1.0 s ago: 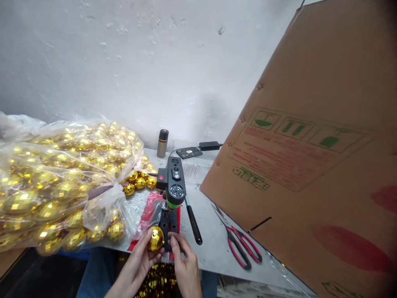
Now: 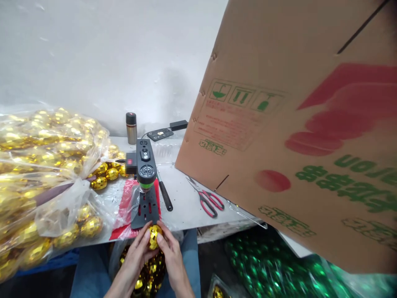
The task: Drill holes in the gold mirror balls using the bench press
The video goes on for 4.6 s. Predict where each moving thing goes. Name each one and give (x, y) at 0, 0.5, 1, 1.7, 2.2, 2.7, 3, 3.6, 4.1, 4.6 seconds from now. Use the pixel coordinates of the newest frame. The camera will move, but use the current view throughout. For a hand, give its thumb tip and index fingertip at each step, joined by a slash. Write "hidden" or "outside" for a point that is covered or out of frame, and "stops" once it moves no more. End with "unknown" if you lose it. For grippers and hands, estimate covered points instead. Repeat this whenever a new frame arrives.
gold mirror ball: (154, 237) (154, 238) (145, 226) (139, 201) (147, 204) stops
black-handled drill press lever: (166, 196) (166, 196) (166, 196) (168, 200) (169, 201) (165, 215) stops
left hand: (148, 229)/(152, 222) (149, 230)/(151, 223) (142, 218)/(146, 216) (144, 203)/(136, 194) (151, 210)/(146, 198) (150, 213)/(147, 199) stops
right hand: (158, 233)/(154, 221) (164, 230)/(155, 225) (167, 211)/(161, 201) (161, 193)/(154, 183) (161, 190)/(154, 198) (162, 198)/(155, 210) (163, 201)/(155, 211) stops

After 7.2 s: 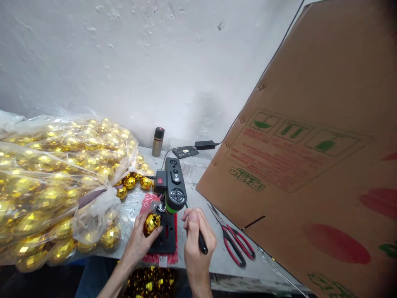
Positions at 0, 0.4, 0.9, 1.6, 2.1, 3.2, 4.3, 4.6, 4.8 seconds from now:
gold mirror ball: (153, 223) (157, 225) (164, 224) (164, 227) (164, 227) (162, 224) hidden hidden hidden
gold mirror ball: (146, 183) (146, 183) (146, 183) (146, 183) (146, 183) (146, 183) hidden hidden (148, 216)
black-handled drill press lever: (202, 240) (200, 242) (200, 243) (192, 257) (191, 256) (183, 252) (194, 251) (196, 248) (198, 243)
left hand: (158, 225)/(153, 211) (158, 233)/(159, 218) (165, 233)/(166, 215) (166, 234)/(165, 222) (165, 234)/(166, 220) (165, 229)/(162, 218) unknown
right hand: (193, 212)/(184, 230) (192, 214)/(182, 230) (192, 215)/(182, 232) (187, 232)/(176, 240) (187, 233)/(175, 240) (184, 236)/(171, 239) (190, 224)/(178, 234) (189, 219)/(179, 232) (191, 216)/(181, 231)

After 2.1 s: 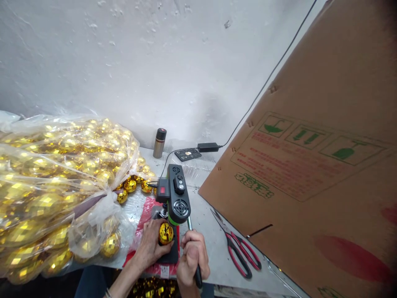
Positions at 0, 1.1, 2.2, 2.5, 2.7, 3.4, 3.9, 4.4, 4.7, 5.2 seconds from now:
gold mirror ball: (147, 186) (147, 186) hidden hidden (149, 225) (165, 235) stops
black-handled drill press lever: (197, 272) (187, 266) (201, 269) (203, 265) (205, 260) (203, 263) (203, 266) (197, 272) stops
right hand: (192, 245)/(179, 252) (188, 249)/(174, 251) (196, 237)/(183, 248) (195, 232)/(184, 246) (197, 228)/(186, 246) (195, 234)/(183, 244) (193, 235)/(183, 246) (194, 244)/(180, 255) stops

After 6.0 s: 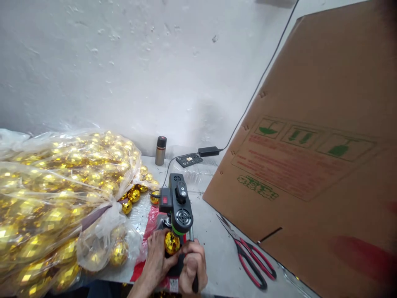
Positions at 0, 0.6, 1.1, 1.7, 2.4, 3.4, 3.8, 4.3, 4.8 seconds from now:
gold mirror ball: (172, 242) (167, 270) hidden hidden hidden hidden hidden hidden hidden
gold mirror ball: (155, 198) (155, 198) (158, 200) (162, 240) (173, 242) (172, 242) (173, 242) (173, 242) (171, 250)
black-handled drill press lever: (195, 279) (214, 273) (211, 275) (215, 267) (212, 279) (206, 284) (205, 281) (199, 280) (217, 261)
left hand: (175, 250)/(170, 232) (171, 273)/(161, 235) (161, 204)/(161, 195) (166, 238)/(160, 228) (175, 248)/(171, 234) (174, 252)/(171, 237) (174, 252)/(171, 238) (174, 252)/(172, 233) (172, 263)/(171, 237)
right hand: (194, 258)/(182, 262) (201, 236)/(191, 251) (199, 241)/(189, 257) (204, 232)/(194, 252) (201, 243)/(191, 256) (200, 253)/(187, 265) (201, 254)/(188, 266) (196, 258)/(184, 266) (203, 230)/(194, 249)

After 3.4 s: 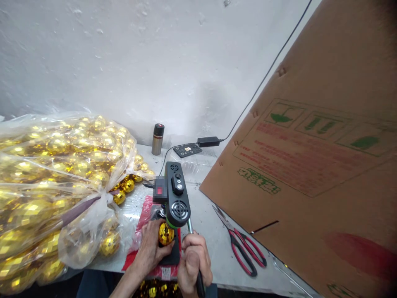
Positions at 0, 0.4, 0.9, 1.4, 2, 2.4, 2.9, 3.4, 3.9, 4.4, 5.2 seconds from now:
gold mirror ball: (166, 233) (166, 234) (166, 235) (163, 244) hidden hidden hidden hidden hidden hidden hidden
gold mirror ball: hidden hidden hidden hidden (127, 188) (144, 230) (163, 243) (166, 239) (166, 237) (165, 237) (163, 238)
black-handled drill press lever: (198, 281) (198, 278) (191, 276) (213, 263) (202, 276) (212, 266) (210, 273) (202, 282) (198, 280) (198, 280) (195, 276)
left hand: (168, 240)/(165, 226) (168, 241)/(165, 227) (168, 240)/(167, 222) (165, 251)/(165, 226) (133, 189)/(135, 181) (147, 209)/(149, 206) (164, 238)/(161, 221) (168, 239)/(166, 224) (168, 242)/(166, 226) (167, 242)/(166, 226) (167, 241)/(167, 222)
right hand: (194, 250)/(180, 260) (195, 250)/(180, 261) (189, 253)/(176, 260) (199, 228)/(188, 248) (194, 240)/(183, 257) (203, 228)/(190, 252) (200, 233)/(188, 256) (196, 247)/(183, 261) (192, 248)/(179, 256) stops

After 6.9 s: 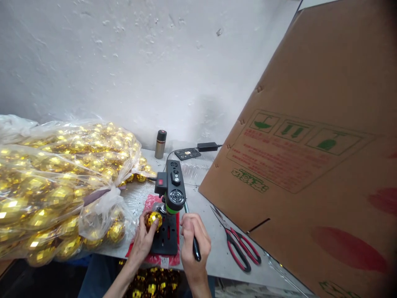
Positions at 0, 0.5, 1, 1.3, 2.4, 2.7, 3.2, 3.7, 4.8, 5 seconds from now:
gold mirror ball: (154, 220) (161, 225) (163, 230) (164, 228) (166, 227) (166, 227) (166, 226) (167, 227) hidden hidden
black-handled drill press lever: (195, 247) (200, 237) (199, 243) (198, 244) (192, 257) (191, 258) (189, 258) (189, 253) (194, 251) (194, 250)
left hand: (154, 217)/(150, 211) (164, 226)/(159, 215) (167, 238)/(165, 221) (168, 234)/(166, 226) (170, 234)/(166, 226) (170, 234)/(167, 226) (170, 234)/(167, 226) (170, 234)/(167, 223) unknown
right hand: (188, 220)/(179, 233) (192, 209)/(184, 229) (190, 213)/(181, 229) (190, 215)/(180, 229) (188, 231)/(176, 239) (186, 233)/(175, 240) (187, 235)/(176, 243) (186, 229)/(178, 240) (188, 223)/(178, 236) (188, 221)/(178, 236)

